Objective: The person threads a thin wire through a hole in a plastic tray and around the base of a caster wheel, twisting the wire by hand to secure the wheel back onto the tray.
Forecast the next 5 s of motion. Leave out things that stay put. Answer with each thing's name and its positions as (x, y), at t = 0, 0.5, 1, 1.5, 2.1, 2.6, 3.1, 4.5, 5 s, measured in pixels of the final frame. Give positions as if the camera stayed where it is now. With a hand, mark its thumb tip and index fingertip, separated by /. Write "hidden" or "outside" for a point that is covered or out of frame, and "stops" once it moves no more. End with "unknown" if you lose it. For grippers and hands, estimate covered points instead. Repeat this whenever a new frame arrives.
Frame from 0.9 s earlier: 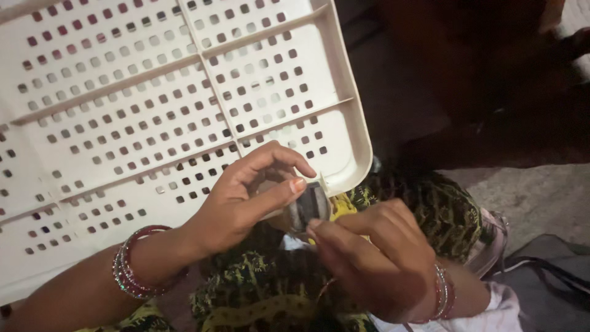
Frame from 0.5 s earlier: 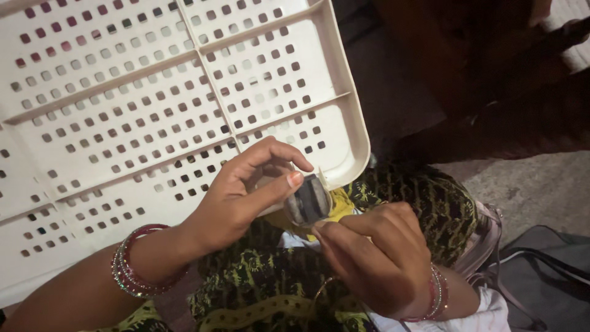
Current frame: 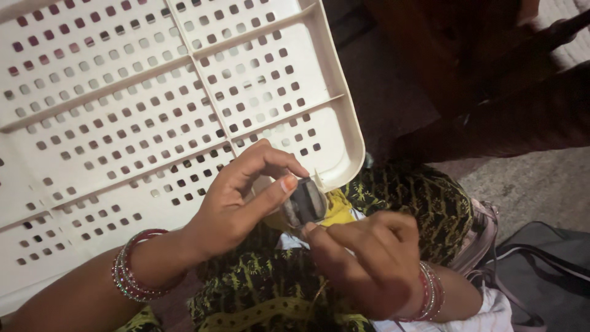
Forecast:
thin metal wire: (320, 286) (321, 287) (321, 286) (323, 286) (321, 287) (323, 293) stops
left hand: (287, 186)/(300, 179) (289, 188)/(302, 181) (287, 188)/(300, 181) (289, 191)/(302, 183) (289, 190)/(301, 185) (286, 191)/(301, 184) (287, 192)/(300, 184) (285, 193)/(298, 187) (279, 199)/(291, 193)
right hand: (313, 246)/(316, 227) (307, 242)/(309, 232) (308, 245)/(311, 240) (310, 239)/(311, 236) (313, 245)/(320, 248) (319, 245)/(307, 240) (312, 248)/(305, 247) (312, 255)/(310, 249) (312, 255)/(311, 241)

